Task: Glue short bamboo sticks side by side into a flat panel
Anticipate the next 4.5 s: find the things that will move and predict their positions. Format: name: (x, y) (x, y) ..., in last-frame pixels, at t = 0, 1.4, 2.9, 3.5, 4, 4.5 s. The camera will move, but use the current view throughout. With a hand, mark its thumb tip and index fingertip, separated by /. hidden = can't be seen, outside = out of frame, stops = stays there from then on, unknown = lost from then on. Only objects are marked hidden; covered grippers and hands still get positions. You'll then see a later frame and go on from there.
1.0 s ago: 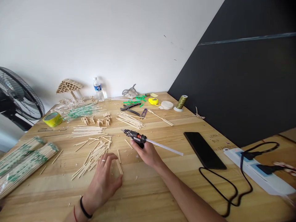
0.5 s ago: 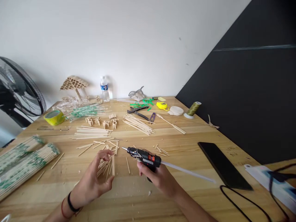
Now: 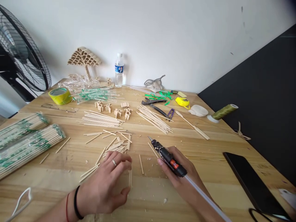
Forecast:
black hot glue gun: (169, 159) (158, 161) stops
panel of glued short bamboo sticks: (130, 178) (107, 178) (108, 180) (105, 183) (104, 183) (104, 187)
short bamboo stick: hidden (117, 176) (112, 180) (107, 184) (106, 184) (106, 187)
left hand: (123, 186)/(133, 173) (103, 186)/(113, 170) (105, 191)/(113, 179) (110, 184)/(111, 165) (112, 184)/(111, 167) (112, 181)/(111, 167)
right hand: (160, 158)/(164, 163) (117, 188)/(116, 164) (113, 194)/(112, 170) (108, 198)/(106, 175) (105, 201)/(105, 171) (104, 208)/(104, 172)

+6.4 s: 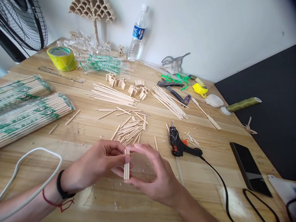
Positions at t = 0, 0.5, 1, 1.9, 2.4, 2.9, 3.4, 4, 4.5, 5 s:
black hot glue gun: (178, 143) (178, 143) (178, 143) (178, 143) (178, 143) (178, 143) (178, 143) (206, 141) (206, 152) hidden
panel of glued short bamboo sticks: (126, 165) (126, 166) (126, 164) (126, 166) (123, 156) (113, 144) (142, 146) (156, 148) (158, 148) (158, 144)
short bamboo stick: (129, 165) (128, 166) (128, 164) (129, 166) (131, 157) (123, 166) (130, 170) stops
left hand: (139, 159)/(130, 161) (138, 162)/(129, 161) (138, 163)/(129, 161) (138, 164)/(130, 163) (132, 149)/(127, 157) (117, 137)/(115, 142) (153, 145)/(147, 134) (158, 162)/(159, 134) (157, 168)/(162, 135) (160, 157)/(163, 133)
right hand: (128, 176)/(134, 146) (127, 178)/(132, 146) (128, 178)/(130, 146) (128, 179)/(130, 147) (129, 168)/(132, 142) (120, 188)/(119, 157) (190, 147)/(185, 137) (192, 139)/(193, 145) (189, 150)/(186, 157) unknown

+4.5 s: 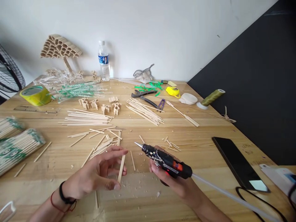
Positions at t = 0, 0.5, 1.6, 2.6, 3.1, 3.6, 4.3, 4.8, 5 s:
black hot glue gun: (166, 163) hidden (158, 170) (176, 172) (167, 178) (165, 179) (165, 180) (164, 178) (164, 178)
panel of glued short bamboo sticks: (122, 169) (122, 164) (136, 175) (126, 162) (126, 163) (126, 163) stops
left hand: (120, 193)/(127, 153) (124, 178)/(127, 151) (135, 186)/(135, 163) (128, 176)/(127, 152) (127, 178)/(127, 150) (126, 181)/(127, 151) (126, 181)/(126, 151) (127, 182)/(127, 152) (128, 182)/(128, 152)

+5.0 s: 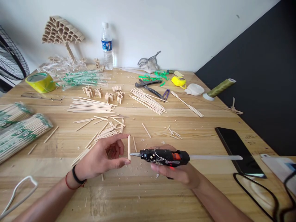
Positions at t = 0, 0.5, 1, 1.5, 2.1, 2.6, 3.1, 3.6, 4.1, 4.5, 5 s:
black hot glue gun: (165, 157) (164, 155) (164, 153) (164, 152) (164, 150) (165, 149) (168, 136) (168, 140) stops
panel of glued short bamboo sticks: (129, 147) (130, 148) (130, 149) (131, 151) (131, 152) (131, 152) (129, 149) (97, 171) (73, 221) (106, 210) (104, 206)
short bamboo stick: (103, 177) (103, 177) (103, 177) (103, 177) (103, 177) (103, 177) (103, 177) (103, 177) (98, 165) (112, 173) (112, 173)
left hand: (130, 161)/(130, 137) (130, 164)/(131, 138) (131, 165)/(132, 138) (131, 165)/(132, 139) (131, 166)/(133, 140) (131, 166)/(135, 141) (129, 163)/(130, 138) (96, 185)/(97, 155) outside/(72, 205) (100, 217)/(106, 196) (102, 218)/(104, 194)
right hand: (151, 167)/(156, 174) (150, 163)/(155, 169) (150, 160)/(154, 165) (149, 156)/(153, 162) (150, 155)/(162, 164) (150, 153)/(162, 163) (158, 137)/(165, 140) (174, 152)/(169, 152) (105, 168)/(102, 173) (128, 192)/(122, 191) (118, 183)/(98, 171)

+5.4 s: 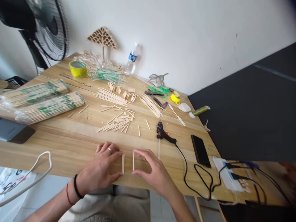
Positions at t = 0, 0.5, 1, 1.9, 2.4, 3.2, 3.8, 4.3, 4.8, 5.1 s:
panel of glued short bamboo sticks: (123, 163) (129, 163) stops
left hand: (119, 171)/(125, 156) (124, 169)/(133, 154) (125, 170)/(133, 156) (127, 169)/(134, 155) (126, 169)/(134, 155) (127, 168)/(133, 156) (123, 169)/(132, 153) (126, 170)/(133, 157) stops

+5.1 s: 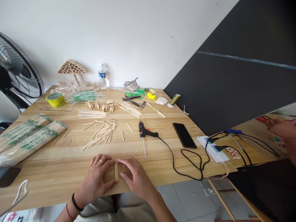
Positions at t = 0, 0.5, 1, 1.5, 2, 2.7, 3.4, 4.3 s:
black hot glue gun: (144, 131) (144, 131) (144, 131) (144, 131) (145, 131) (148, 121) (143, 128) (145, 135)
panel of glued short bamboo sticks: (116, 171) (117, 173) (118, 175) (117, 173) (117, 174) (117, 173) (120, 136) (123, 132)
short bamboo stick: (117, 171) (119, 173) (119, 174) (118, 173) (118, 173) (118, 173) (122, 135) (124, 132)
left hand: (116, 178)/(118, 164) (118, 184)/(118, 165) (116, 189)/(118, 162) (111, 184)/(120, 159) (113, 184)/(121, 163) (117, 181)/(120, 164) (121, 142)/(120, 129) (123, 135)/(123, 126)
right hand: (123, 174)/(116, 162) (127, 167)/(119, 163) (133, 163)/(128, 167) (146, 121)/(144, 122) (148, 137)/(147, 131) (147, 125)/(146, 126) (136, 131)/(138, 135) (138, 136)/(140, 138)

